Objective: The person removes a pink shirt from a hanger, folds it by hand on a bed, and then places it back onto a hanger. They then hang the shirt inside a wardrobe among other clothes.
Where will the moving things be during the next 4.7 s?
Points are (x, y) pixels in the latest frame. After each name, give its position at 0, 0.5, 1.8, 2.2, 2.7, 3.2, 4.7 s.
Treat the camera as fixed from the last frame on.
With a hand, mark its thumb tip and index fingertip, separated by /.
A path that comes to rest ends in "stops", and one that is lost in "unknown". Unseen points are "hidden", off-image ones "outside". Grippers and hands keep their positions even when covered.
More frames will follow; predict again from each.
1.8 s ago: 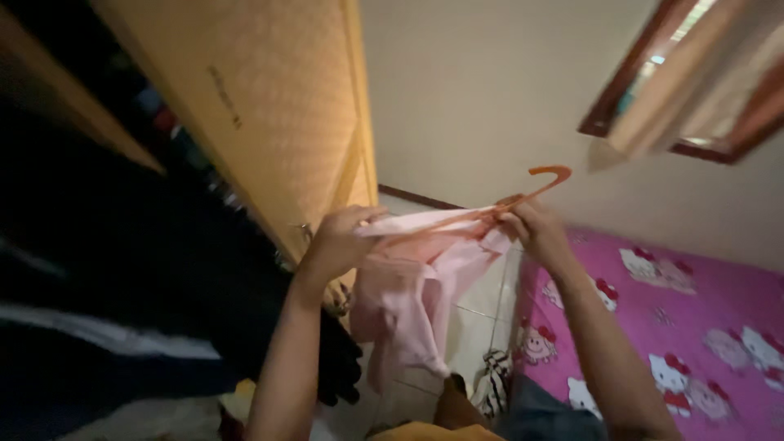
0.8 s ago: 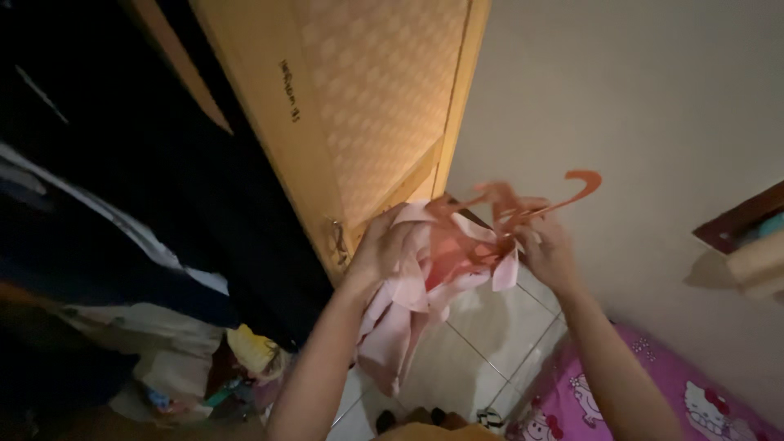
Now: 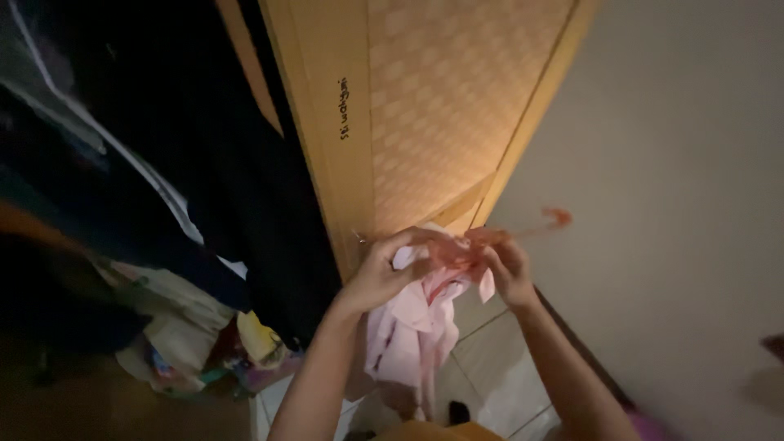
pink collared shirt: (413, 312) (434, 294) (416, 320) (423, 320) (425, 293) (429, 303) (391, 312)
orange plastic hanger: (466, 249) (445, 226) (450, 243) (440, 254) (439, 235) (423, 269) (398, 267)
left hand: (434, 267)/(440, 246) (420, 240)/(421, 231) (385, 251)/(393, 233) (395, 241)/(401, 217) (372, 270)/(355, 247) (369, 300)/(362, 280) (345, 289)/(325, 288)
right hand: (481, 252)/(476, 240) (470, 242)/(467, 227) (452, 240)/(455, 236) (434, 248)/(428, 248) (462, 230)/(454, 228) (428, 254)/(423, 251) (422, 238)/(424, 229)

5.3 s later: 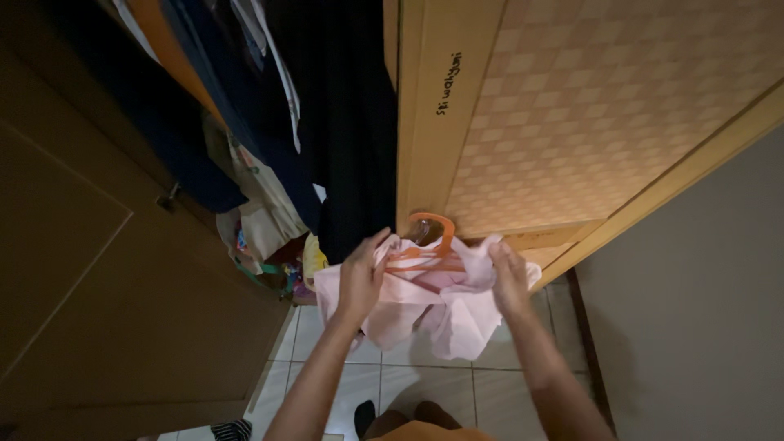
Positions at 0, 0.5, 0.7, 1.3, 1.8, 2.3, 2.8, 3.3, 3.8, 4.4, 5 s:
left hand: (388, 253)/(385, 229) (397, 234)/(383, 215) (371, 226)/(366, 223) (375, 237)/(377, 231) (365, 240)/(359, 239) (363, 262)/(364, 239) (351, 251)/(350, 230) (400, 289)/(376, 271) (402, 312)/(397, 300) (421, 299)/(392, 287) (398, 293)/(385, 287)
right hand: (494, 248)/(488, 254) (457, 262)/(452, 239) (487, 227)/(486, 223) (464, 249)/(463, 219) (464, 227)/(468, 230) (486, 228)/(482, 238) (502, 238)/(495, 248) (468, 286)/(486, 268) (473, 293)/(475, 287) (442, 308)/(448, 304) (445, 306)/(451, 298)

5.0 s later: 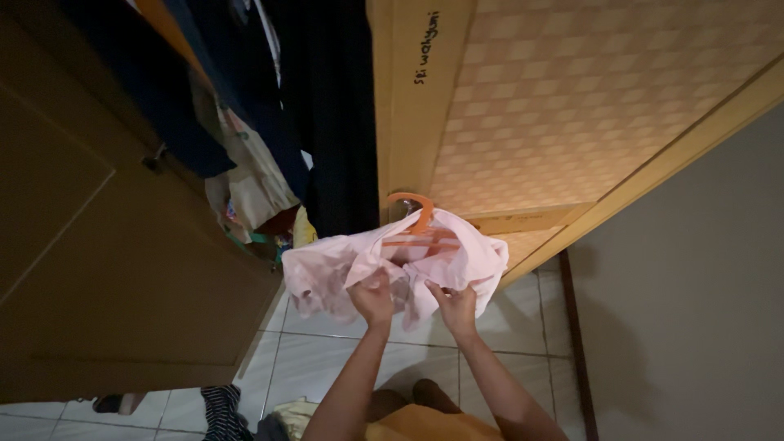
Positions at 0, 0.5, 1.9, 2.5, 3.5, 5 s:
left hand: (382, 269)/(369, 262) (407, 281)/(408, 283) (417, 280)/(415, 274) (413, 276)/(412, 271) (403, 251)/(389, 245) (411, 279)/(410, 285)
right hand: (428, 284)/(436, 276) (434, 278)/(430, 273) (430, 285)/(429, 277) (421, 283)/(424, 282) (433, 280)/(437, 282) (445, 271)/(439, 274)

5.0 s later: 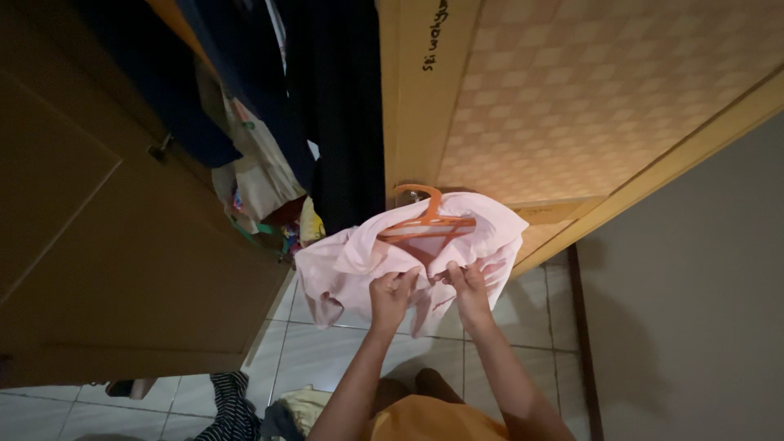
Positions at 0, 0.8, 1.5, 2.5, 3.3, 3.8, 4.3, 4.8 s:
left hand: (416, 272)/(416, 277) (430, 273)/(423, 279) (418, 268)/(416, 278) (413, 269)/(409, 281) (427, 288)/(420, 288) (426, 284)/(416, 290) (423, 282)/(419, 282) (433, 278)/(428, 271)
right hand: (451, 263)/(445, 267) (435, 278)/(434, 266) (436, 273)/(432, 266) (435, 280)/(430, 280) (451, 274)/(445, 284) (470, 276)/(462, 279) (475, 273)/(465, 267) (447, 282)/(444, 274)

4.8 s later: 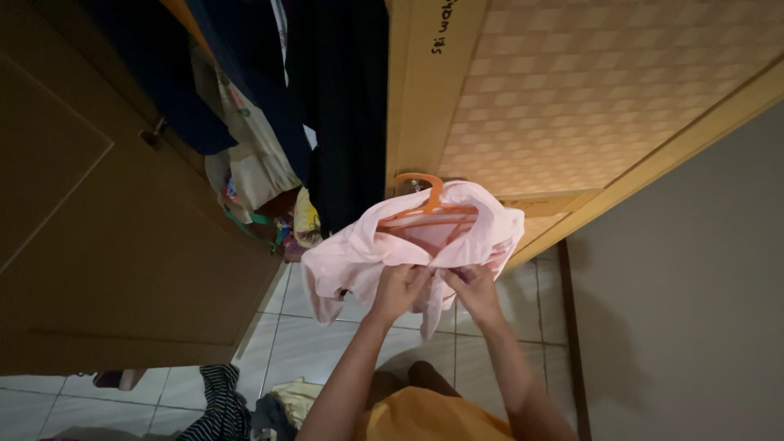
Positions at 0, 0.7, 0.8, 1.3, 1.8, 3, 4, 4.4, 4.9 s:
left hand: (431, 268)/(426, 261) (428, 264)/(423, 267) (429, 264)/(423, 267) (424, 279)/(425, 277) (424, 273)/(421, 271) (418, 264)/(418, 272) (381, 202)/(376, 205) (375, 202)/(373, 209) (387, 227)/(384, 205)
right hand: (444, 273)/(441, 265) (447, 270)/(452, 270) (441, 275)/(449, 278) (434, 270)/(444, 273) (438, 271)/(435, 276) (429, 270)/(430, 265) (459, 191)/(464, 191) (467, 194)/(466, 204) (453, 227)/(463, 207)

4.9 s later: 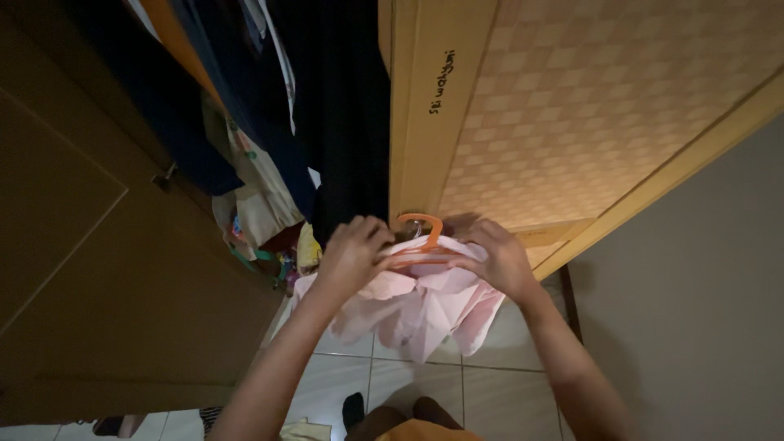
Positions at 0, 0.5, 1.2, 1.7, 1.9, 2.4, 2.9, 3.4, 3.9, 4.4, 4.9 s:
pink collared shirt: (410, 298) (416, 292) (407, 291) (408, 294) (405, 292) (373, 302) (293, 303) (249, 289) (268, 267) (300, 229) (295, 169)
orange plastic hanger: (426, 251) (426, 251) (426, 251) (427, 250) (425, 248) (403, 246) (267, 216) (257, 203) (281, 176) (303, 125) (315, 58)
left hand: (391, 263)/(387, 242) (381, 244)/(377, 243) (399, 241)/(394, 238) (354, 268)/(346, 250) (340, 273)/(333, 261) (321, 264)/(305, 243) (148, 260)/(139, 258) (125, 200)/(123, 202) (176, 131)/(183, 129) (248, 51)/(260, 40) outside
right hand: (455, 262)/(464, 242) (473, 241)/(473, 231) (449, 244)/(447, 234) (438, 233)/(439, 219) (439, 224)/(437, 218) (424, 207)/(423, 206) (406, 205)/(400, 199) (339, 210)/(321, 183) (329, 216)/(331, 170) (318, 195)/(339, 132) (334, 127)/(378, 61)

